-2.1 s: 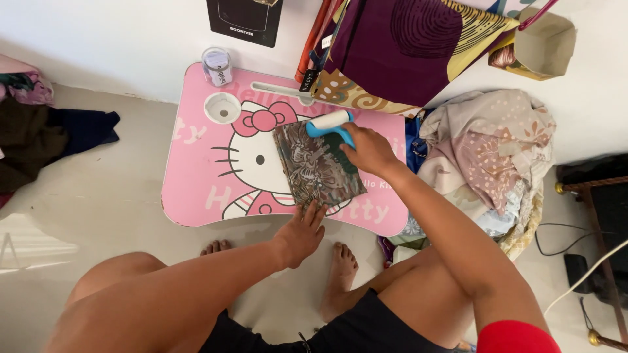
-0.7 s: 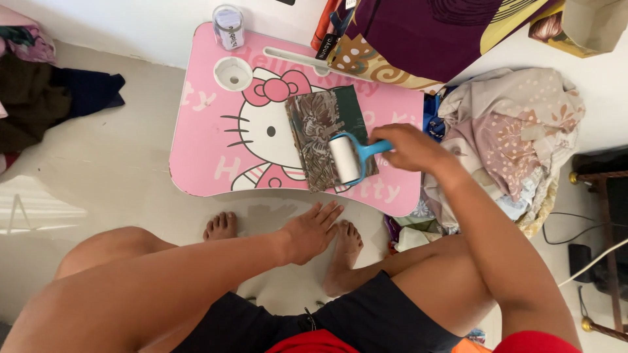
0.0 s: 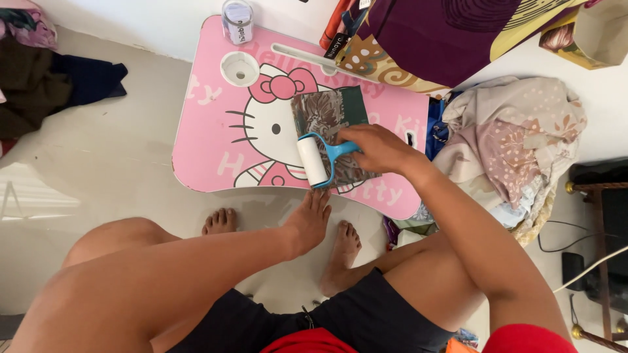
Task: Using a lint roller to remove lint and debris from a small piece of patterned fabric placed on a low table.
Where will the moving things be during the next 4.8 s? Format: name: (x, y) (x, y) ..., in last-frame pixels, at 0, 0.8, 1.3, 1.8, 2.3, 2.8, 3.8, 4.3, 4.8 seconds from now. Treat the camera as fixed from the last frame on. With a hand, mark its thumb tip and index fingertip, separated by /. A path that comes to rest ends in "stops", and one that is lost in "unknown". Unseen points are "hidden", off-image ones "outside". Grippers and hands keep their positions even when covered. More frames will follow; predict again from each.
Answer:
blue-handled lint roller: (322, 157) (319, 138) (348, 131) (311, 123) (307, 114) (346, 121) (353, 103) (375, 135) (323, 138)
left hand: (312, 225)/(328, 207) (315, 218)/(332, 199) (328, 218)/(335, 191) (325, 207)/(335, 190) (330, 206)/(338, 193) (327, 204)/(336, 196) (313, 212)/(348, 186) (302, 219)/(336, 194) (316, 235)/(349, 217)
right hand: (357, 153)/(333, 136) (353, 139)/(337, 128) (380, 135)/(368, 123) (340, 139)/(326, 119) (325, 130)/(315, 114) (361, 133)/(356, 120) (370, 119)/(369, 102) (403, 137)/(396, 127) (355, 141)/(346, 127)

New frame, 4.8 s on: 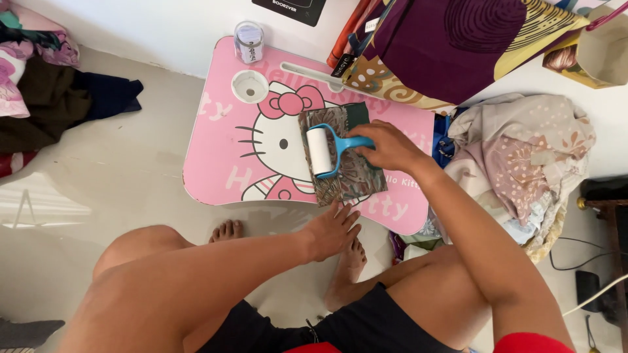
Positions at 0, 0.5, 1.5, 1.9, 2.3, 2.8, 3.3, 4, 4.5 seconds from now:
blue-handled lint roller: (330, 149) (386, 149) (402, 171) (373, 167) (353, 112) (333, 148) (321, 144) (357, 184) (318, 177)
left hand: (323, 245)/(355, 227) (317, 245)/(351, 228) (314, 236)/(343, 215) (313, 235)/(340, 217) (315, 234)/(339, 218) (316, 234)/(339, 219) (308, 253)/(338, 236) (305, 263)/(334, 248) (317, 258)/(348, 242)
right hand: (361, 153)/(352, 139) (414, 156)/(408, 144) (428, 186)/(417, 165) (395, 184)/(386, 168) (364, 134)/(364, 115) (350, 165)/(344, 151) (337, 172)/(334, 152) (384, 192)/(375, 179) (348, 183)/(336, 168)

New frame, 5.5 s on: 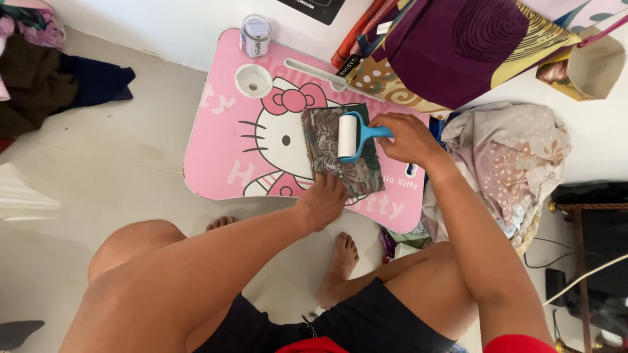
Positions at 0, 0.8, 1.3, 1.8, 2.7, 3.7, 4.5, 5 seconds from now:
blue-handled lint roller: (356, 135) (374, 181) (359, 109) (353, 120) (389, 123) outside stops
folded brown and green patterned fabric: (341, 151) (341, 151) (341, 151) (341, 151) (341, 151) (341, 151) (330, 168) (347, 185)
left hand: (329, 202)/(338, 189) (314, 218)/(332, 206) (312, 227)/(330, 207) (306, 230)/(328, 210) (305, 239)/(330, 215) (327, 210)/(353, 192) (332, 215)/(344, 198) (372, 149)/(375, 143)
right hand: (380, 140)/(372, 129) (386, 198)/(388, 187) (359, 135)/(366, 123) (359, 145)/(359, 132) (378, 147)/(380, 128) (585, 142)/(612, 129) (368, 212)/(351, 193) (392, 175)/(381, 171)

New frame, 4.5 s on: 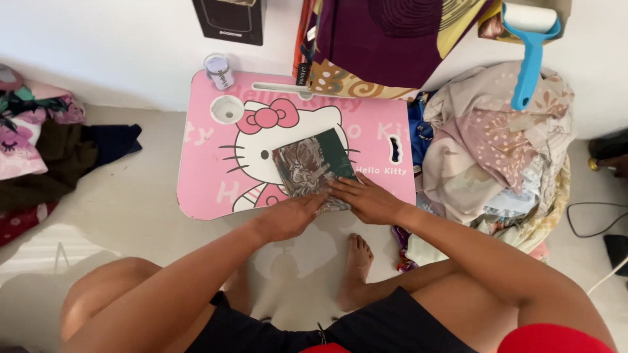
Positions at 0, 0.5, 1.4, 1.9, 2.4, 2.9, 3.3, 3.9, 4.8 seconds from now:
blue-handled lint roller: (531, 37) (531, 37) (531, 37) (531, 37) (593, 30) (553, 43) (410, 72) (293, 149) (310, 144)
folded brown and green patterned fabric: (315, 171) (326, 182) (336, 158) (336, 151) (327, 150) (311, 152) (281, 141) stops
left hand: (314, 213)/(324, 195) (319, 141)/(327, 136) (302, 179)/(308, 153) (322, 226)/(330, 192) (296, 212)/(311, 184) (298, 213)/(299, 180) (309, 256)/(328, 232) (313, 239)/(335, 220) (310, 238)/(325, 199)
right hand: (354, 204)/(331, 189) (358, 162)/(349, 162) (378, 151)/(379, 140) (385, 161)/(380, 138) (538, 77)/(560, 62) (531, 85)/(558, 59) (447, 108)/(451, 78) (328, 155)/(316, 145) (348, 151)/(338, 139)

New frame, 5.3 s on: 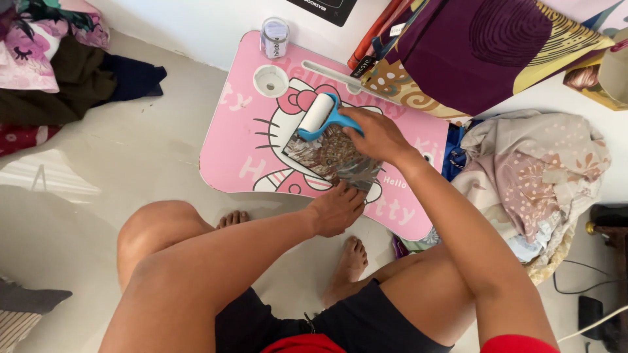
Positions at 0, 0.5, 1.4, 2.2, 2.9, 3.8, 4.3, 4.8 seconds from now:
blue-handled lint roller: (325, 116) (380, 147) (378, 169) (306, 151) (358, 130) (403, 157) (341, 167) (370, 175)
left hand: (339, 229)/(359, 202) (332, 230)/(358, 205) (323, 256)/(353, 241) (327, 250)/(355, 240) (316, 193)/(333, 177) (324, 195)/(334, 186) (333, 246)/(353, 238) (320, 243)/(340, 236)
right hand: (348, 132)/(341, 114) (404, 154)/(397, 144) (402, 179)/(390, 165) (330, 168)/(316, 150) (380, 139)/(369, 125) (427, 171)/(417, 156) (368, 178)/(354, 163) (393, 182)/(380, 171)

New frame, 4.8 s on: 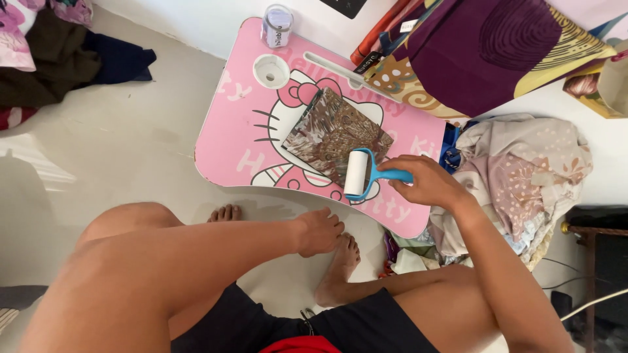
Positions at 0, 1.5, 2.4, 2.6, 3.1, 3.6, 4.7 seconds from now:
blue-handled lint roller: (367, 174) (347, 115) (385, 158) (356, 142) (344, 135) (358, 174) (387, 161)
left hand: (314, 240)/(334, 234) (327, 222)/(354, 212) (305, 227)/(338, 214) (309, 229)/(344, 215) (314, 240)/(336, 229) (301, 248)/(312, 236) (329, 222)/(344, 196)
right hand: (393, 183)/(380, 171) (372, 129)/(363, 117) (412, 171)/(403, 160) (382, 156)/(371, 142) (369, 150)/(356, 134) (382, 191)/(370, 178) (402, 180)/(399, 166)

